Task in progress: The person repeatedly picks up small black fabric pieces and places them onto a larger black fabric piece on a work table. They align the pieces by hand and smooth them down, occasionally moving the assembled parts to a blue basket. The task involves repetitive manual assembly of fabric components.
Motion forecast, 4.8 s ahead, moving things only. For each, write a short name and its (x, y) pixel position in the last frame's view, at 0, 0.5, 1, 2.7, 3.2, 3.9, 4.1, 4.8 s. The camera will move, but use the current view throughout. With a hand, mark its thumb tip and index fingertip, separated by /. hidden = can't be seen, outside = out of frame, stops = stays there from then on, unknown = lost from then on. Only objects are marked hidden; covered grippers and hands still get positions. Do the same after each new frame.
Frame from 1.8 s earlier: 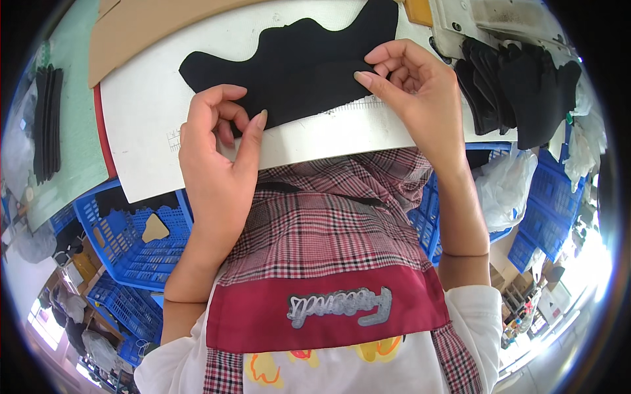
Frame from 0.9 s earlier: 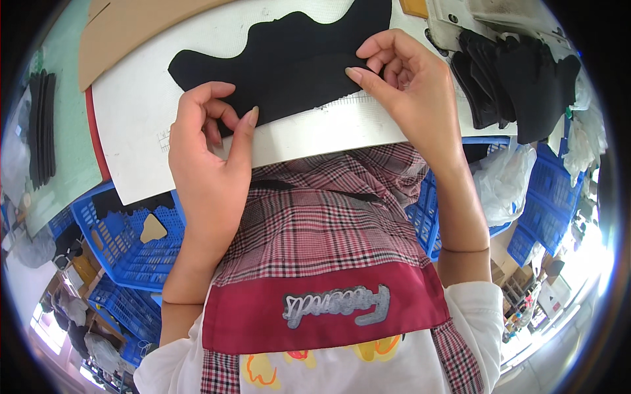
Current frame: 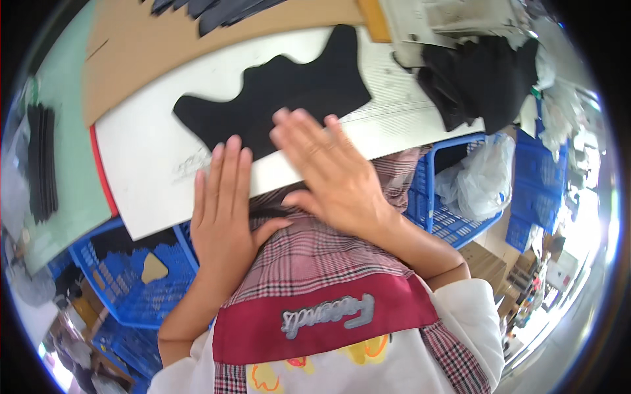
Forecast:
large black wing-shaped fabric piece: (281, 100) (286, 153) (36, 148) (34, 162) stops
small black half-oval fabric piece: (291, 118) (305, 175) hidden hidden hidden hidden hidden hidden
large black wing-shaped fabric piece: hidden (498, 68) (432, 111) (301, 103) stops
small black half-oval fabric piece: hidden (255, 0) (255, 0) (229, 4) outside (387, 5) (382, 16) (316, 12)
small black half-oval fabric piece: hidden hidden hidden hidden outside outside (256, 6) (250, 4)
left hand: (294, 220)/(243, 151) (297, 191)/(302, 154) (27, 179)/(20, 164) (211, 44)/(205, 17) (241, 65)/(239, 30) (222, 34)/(223, 26) (211, 34)/(209, 31) (283, 81)/(286, 67)
right hand: (297, 190)/(296, 121) (463, 114)/(491, 88) (440, 141)/(440, 96) outside outside outside outside outside

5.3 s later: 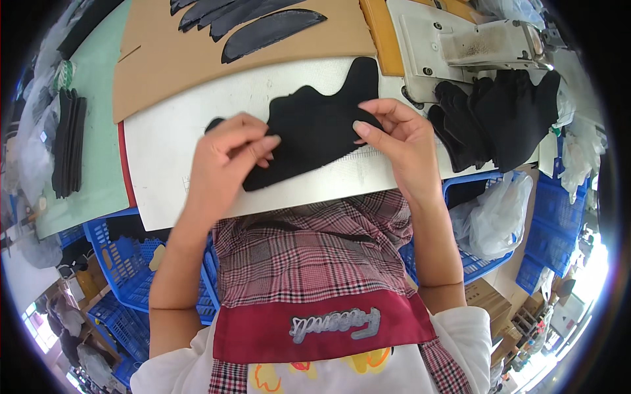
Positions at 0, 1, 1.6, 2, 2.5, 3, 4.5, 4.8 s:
large black wing-shaped fabric piece: (308, 120) (308, 120) (308, 120) (308, 120) (308, 120) (308, 120) (255, 139) (53, 146)
small black half-oval fabric piece: (315, 141) (299, 140) (296, 142) (296, 142) (296, 142) (295, 143) hidden hidden
large black wing-shaped fabric piece: hidden hidden hidden hidden hidden hidden (523, 112) (490, 128)
left hand: (272, 145)/(272, 145) (257, 161)/(244, 140) (256, 164)/(245, 139) (255, 164)/(243, 140) (255, 164)/(243, 139) (249, 163)/(234, 139) (198, 171)/(210, 141) (48, 153)/(43, 138)
right hand: (358, 127)/(356, 106) (351, 131)/(354, 115) (348, 132)/(352, 117) (347, 132)/(351, 117) (348, 133)/(352, 119) (350, 132)/(352, 122) (507, 161)/(515, 138) (484, 180)/(495, 149)

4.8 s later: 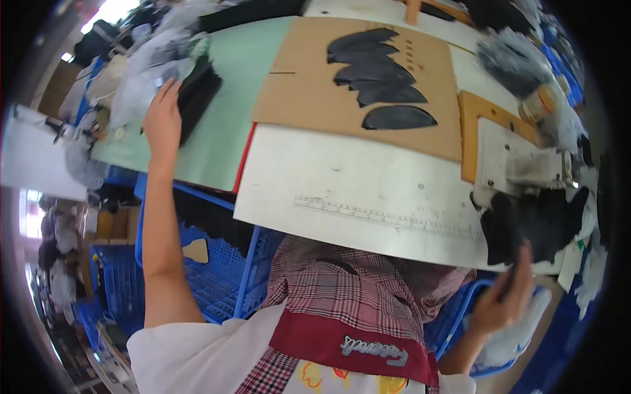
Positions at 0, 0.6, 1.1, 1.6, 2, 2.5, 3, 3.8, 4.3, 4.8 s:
large black wing-shaped fabric piece: (523, 231) (398, 212) (398, 212) (398, 212) (398, 212) (398, 212) (394, 182) stops
small black half-oval fabric piece: (398, 117) (407, 120) (412, 116) (400, 120) (462, 105) (461, 114) (477, 183) (394, 198) (394, 197) (389, 199)
left hand: (179, 95)/(181, 80) (315, 119)/(312, 102) (376, 115)/(379, 124) (395, 121)/(392, 123) (334, 115)/(330, 119) (342, 137)/(333, 129) (365, 216)/(375, 170) (357, 207)/(355, 198) (356, 191)/(350, 188) (357, 197)/(355, 184)
right hand: (508, 271)/(522, 247) (394, 147)/(393, 134) (399, 120)/(402, 114) (404, 111)/(401, 113) (487, 103)/(486, 109) (472, 111)/(483, 97) (477, 185)/(500, 160) (432, 197)/(433, 190) (439, 195)/(440, 189) (427, 198)/(432, 191)

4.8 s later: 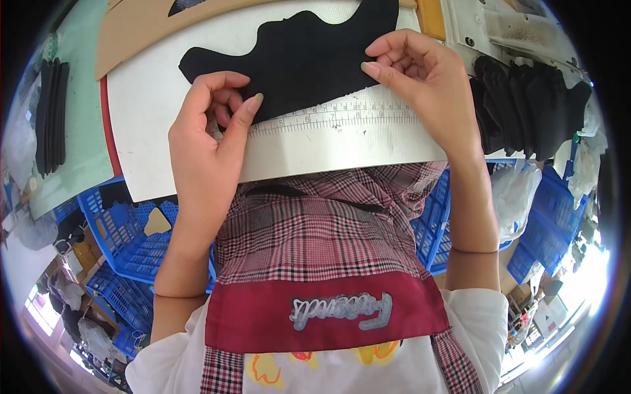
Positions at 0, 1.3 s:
left hand: (254, 103)/(243, 87) (257, 104)/(241, 69)

